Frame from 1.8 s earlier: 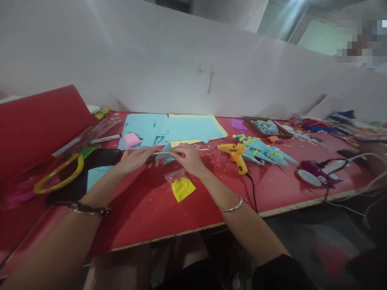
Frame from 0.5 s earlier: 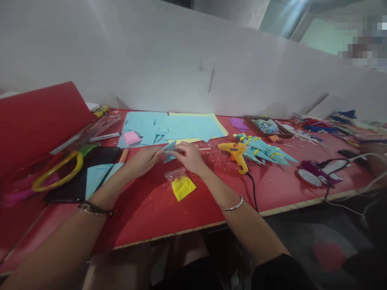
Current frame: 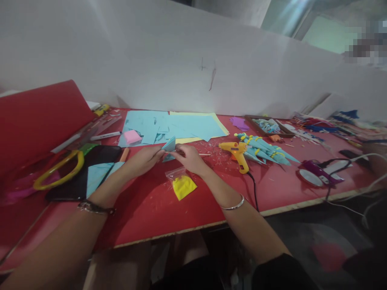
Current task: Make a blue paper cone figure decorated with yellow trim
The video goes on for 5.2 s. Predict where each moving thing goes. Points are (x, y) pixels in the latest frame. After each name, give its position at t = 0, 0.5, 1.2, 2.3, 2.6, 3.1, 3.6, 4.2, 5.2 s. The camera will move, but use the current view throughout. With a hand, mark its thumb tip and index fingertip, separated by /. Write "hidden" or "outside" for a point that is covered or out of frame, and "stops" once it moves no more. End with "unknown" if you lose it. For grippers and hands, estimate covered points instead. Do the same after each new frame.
left hand: (166, 151)/(161, 161) (164, 151)/(163, 157) (165, 153)/(159, 164) (167, 156)/(159, 152) (167, 152)/(161, 159) (166, 150)/(161, 161) (165, 151)/(160, 162) (165, 150)/(161, 162) (164, 147)/(158, 156)
right hand: (170, 153)/(172, 156) (171, 151)/(172, 153) (169, 152)/(171, 156) (172, 151)/(174, 158) (171, 152)/(171, 155) (169, 153)/(171, 156) (170, 153)/(170, 154) (169, 155)/(171, 161) (169, 150)/(166, 150)

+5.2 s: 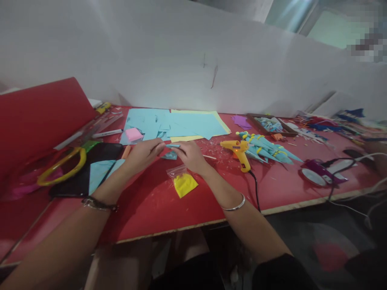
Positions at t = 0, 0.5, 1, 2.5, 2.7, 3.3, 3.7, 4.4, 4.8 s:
curled blue paper piece: (173, 146) (171, 149) (174, 149) (169, 151) (169, 150) (161, 142) (165, 151) (167, 145) (166, 146)
thin wooden stick: (196, 153) (205, 152) (197, 155) (198, 144) (197, 144) (195, 139) (194, 133) stops
left hand: (165, 144)/(159, 154) (167, 144)/(157, 156) (170, 148)/(162, 157) (168, 143)/(164, 158) (168, 143)/(163, 158) (156, 144)/(156, 152) (161, 151)/(154, 159) (165, 149)/(163, 151) (164, 149)/(163, 152)
right hand: (170, 148)/(166, 148) (170, 151)/(166, 148) (169, 152)/(168, 154) (171, 152)/(177, 156) (170, 153)/(176, 157) (183, 147)/(179, 145) (174, 147)/(172, 139) (170, 150)/(168, 144) (171, 150)/(168, 144)

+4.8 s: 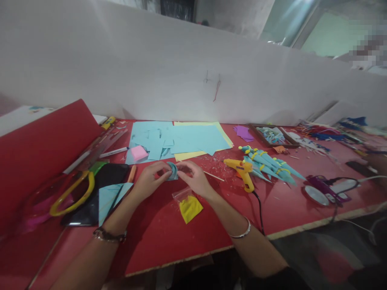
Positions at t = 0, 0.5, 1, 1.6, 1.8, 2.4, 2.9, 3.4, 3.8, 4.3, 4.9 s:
curled blue paper piece: (173, 168) (174, 168) (173, 168) (176, 169) (179, 169) (191, 166) (191, 169) (179, 170) (180, 171) (187, 163) (188, 164)
curled blue paper piece: (174, 177) (174, 177) (174, 177) (174, 177) (174, 177) (173, 174) (173, 175) (173, 173) (175, 178) (181, 171) (181, 171)
small clear bag of yellow trim: (189, 206) (189, 206) (189, 206) (189, 206) (189, 206) (189, 206) (189, 206) (189, 206) (189, 206) (194, 210) (150, 191)
left hand: (171, 172)/(170, 174) (171, 172)/(169, 175) (170, 171)/(169, 175) (171, 173)/(172, 174) (170, 172)/(169, 173) (170, 174)/(170, 171) (167, 173)/(171, 174) (166, 172)/(172, 172) (171, 176)/(174, 176) (196, 212)/(202, 204) (158, 187)/(160, 184)
right hand: (178, 173)/(175, 167) (178, 173)/(176, 166) (178, 173)/(175, 166) (184, 172)/(181, 171) (188, 170)/(186, 171) (196, 165)/(196, 167) (196, 164)/(190, 159) (183, 170)/(180, 167) (185, 168)/(183, 168) (194, 161)/(195, 161) (195, 164)/(196, 164)

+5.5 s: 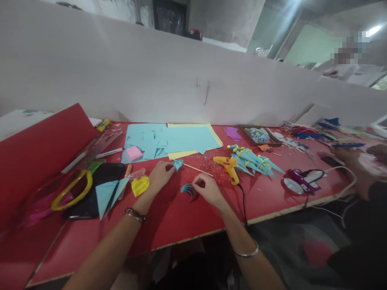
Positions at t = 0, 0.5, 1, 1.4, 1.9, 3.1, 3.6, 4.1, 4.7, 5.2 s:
curled blue paper piece: (178, 164) (182, 164) (176, 168) (172, 178) (172, 180) (166, 198) (171, 192) (170, 191) (164, 187) (166, 188)
left hand: (174, 167)/(174, 168) (179, 163)/(178, 171) (171, 172)/(170, 173) (166, 181)/(166, 184) (160, 180)/(163, 181) (162, 191)/(162, 195) (162, 197)/(165, 195) (160, 197)/(164, 200) (154, 193)/(156, 196) (154, 194)/(157, 197)
right hand: (194, 184)/(195, 186) (193, 187)/(192, 188) (192, 188)/(190, 189) (193, 189)/(190, 190) (192, 189)/(189, 189) (166, 205)/(163, 196) (171, 199)/(169, 193) (172, 200)/(171, 191) (230, 176)/(233, 178) (231, 173)/(232, 167)

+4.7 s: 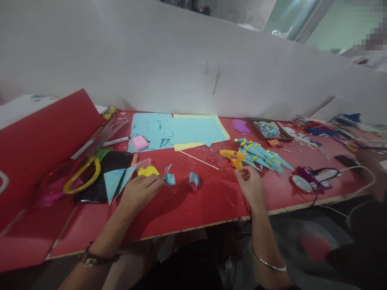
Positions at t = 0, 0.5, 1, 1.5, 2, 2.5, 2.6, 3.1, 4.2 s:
yellow hot glue gun: (235, 158) (235, 156) (211, 165) (201, 167) (202, 168) (201, 168) (202, 169) (201, 167) (200, 165)
right hand: (236, 170)/(239, 172) (237, 167)/(238, 161) (207, 179)/(215, 172) (204, 180)/(207, 174) (205, 179)/(208, 175) (207, 180)/(210, 177) (207, 180)/(210, 177) (208, 179)/(209, 176) (206, 176)/(207, 174)

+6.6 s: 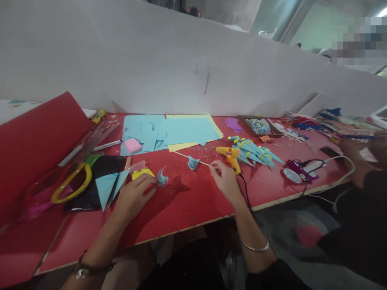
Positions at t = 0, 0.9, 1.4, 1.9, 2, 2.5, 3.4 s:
curled blue paper piece: (193, 164) (190, 164) (185, 165) (183, 175) (183, 176) (178, 183) (175, 186)
curled blue paper piece: (162, 177) (162, 177) (161, 177) (165, 187) (167, 187) stops
left hand: (154, 185)/(156, 186) (154, 185)/(156, 186) (153, 184)/(156, 185) (158, 188)/(160, 190) (159, 189)/(161, 191) (162, 190)/(163, 192) (161, 186)/(163, 187)
right hand: (213, 165)/(212, 170) (189, 168)/(195, 166) (188, 168)/(187, 167) (187, 170)/(186, 171) (187, 172)/(185, 173) (181, 180)/(181, 182) (179, 183)/(177, 181)

